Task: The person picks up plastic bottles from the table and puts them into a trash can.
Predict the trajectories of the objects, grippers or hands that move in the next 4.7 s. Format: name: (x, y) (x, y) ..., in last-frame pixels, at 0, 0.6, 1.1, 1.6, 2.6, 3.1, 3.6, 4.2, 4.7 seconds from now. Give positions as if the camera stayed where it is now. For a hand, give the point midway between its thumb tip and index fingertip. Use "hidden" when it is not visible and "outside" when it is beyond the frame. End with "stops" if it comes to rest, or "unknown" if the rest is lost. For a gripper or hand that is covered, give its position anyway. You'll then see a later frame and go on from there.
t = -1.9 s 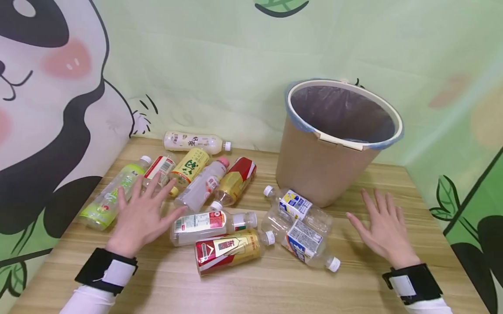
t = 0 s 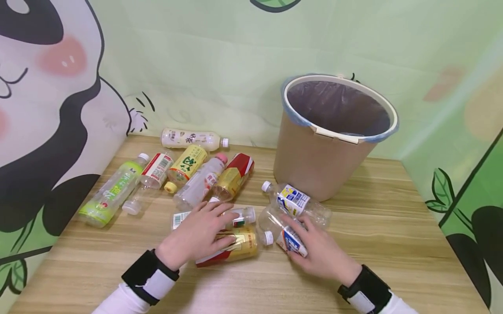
clear bottle with blue, white and orange label: (292, 235) (293, 220) (287, 191) (304, 129) (318, 123) hidden hidden hidden hidden
brown trash can with liner: (330, 139) (330, 139) (330, 139) (330, 139) (330, 139) (329, 138) (325, 137) (310, 135) (309, 135)
left hand: (236, 222) (238, 221) (243, 213) (243, 211) (242, 212) (239, 214) (235, 221) (235, 225) (236, 219)
right hand: (280, 228) (286, 208) (285, 180) (303, 120) (322, 93) (293, 129) (288, 127) (271, 125) (271, 136)

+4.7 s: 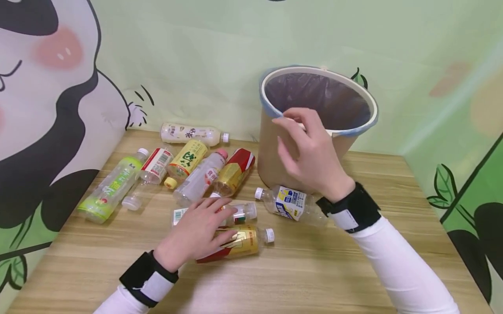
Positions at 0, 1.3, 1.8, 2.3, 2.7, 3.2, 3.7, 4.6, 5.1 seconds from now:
clear bottle with blue, white and yellow label: (292, 203) (290, 206) (295, 211) (296, 211) (295, 214) (288, 205) (274, 181) (293, 83) (318, 82)
left hand: (236, 216) (242, 216) (241, 214) (240, 214) (240, 213) (234, 203) (234, 196) stops
right hand: (273, 133) (285, 207) (288, 208) (286, 210) (290, 210) (287, 201) (276, 182) (295, 89) (315, 80)

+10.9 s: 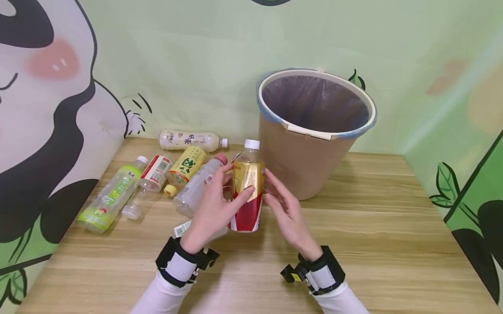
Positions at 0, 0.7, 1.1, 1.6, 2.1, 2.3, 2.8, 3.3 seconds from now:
bottle with gold and red label: (247, 189) (255, 194) (257, 197) (260, 194) (261, 177) (260, 160) (284, 88) (311, 80)
left hand: (242, 176) (241, 178) (239, 180) (240, 180) (232, 175) stops
right hand: (262, 181) (261, 182) (258, 187) (259, 186) (257, 173) (259, 159) (285, 90) (314, 76)

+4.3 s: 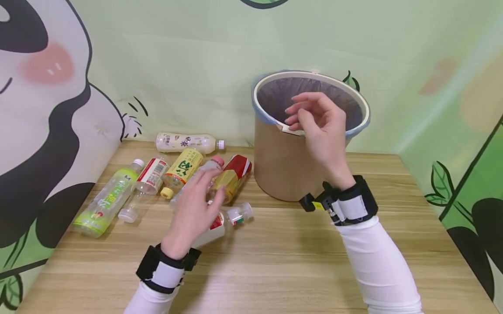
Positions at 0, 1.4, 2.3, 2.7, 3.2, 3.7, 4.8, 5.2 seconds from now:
clear bottle with green neck band and white-red label: (212, 225) (212, 225) (211, 224) (213, 227) (215, 229) (218, 222) (229, 175) (239, 180)
left hand: (223, 178) (222, 202) (217, 218) (217, 221) (219, 220) (223, 212) (221, 171) (230, 174)
right hand: (290, 109) (259, 184) (260, 184) (261, 183) (263, 182) (267, 179) (258, 180) (254, 179)

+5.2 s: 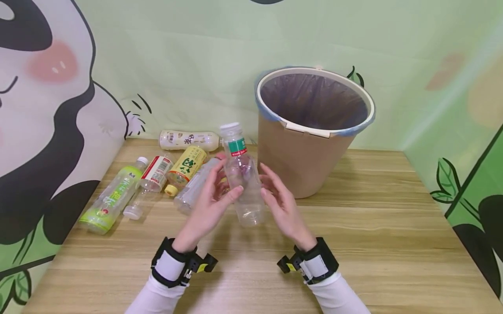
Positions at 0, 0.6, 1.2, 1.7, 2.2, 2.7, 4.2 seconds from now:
clear bottle with green neck band and white-red label: (244, 178) (251, 182) (251, 184) (251, 184) (250, 172) (251, 134) (294, 120)
right hand: (258, 177) (255, 178) (254, 179) (253, 178) (254, 167) (260, 131) (314, 81)

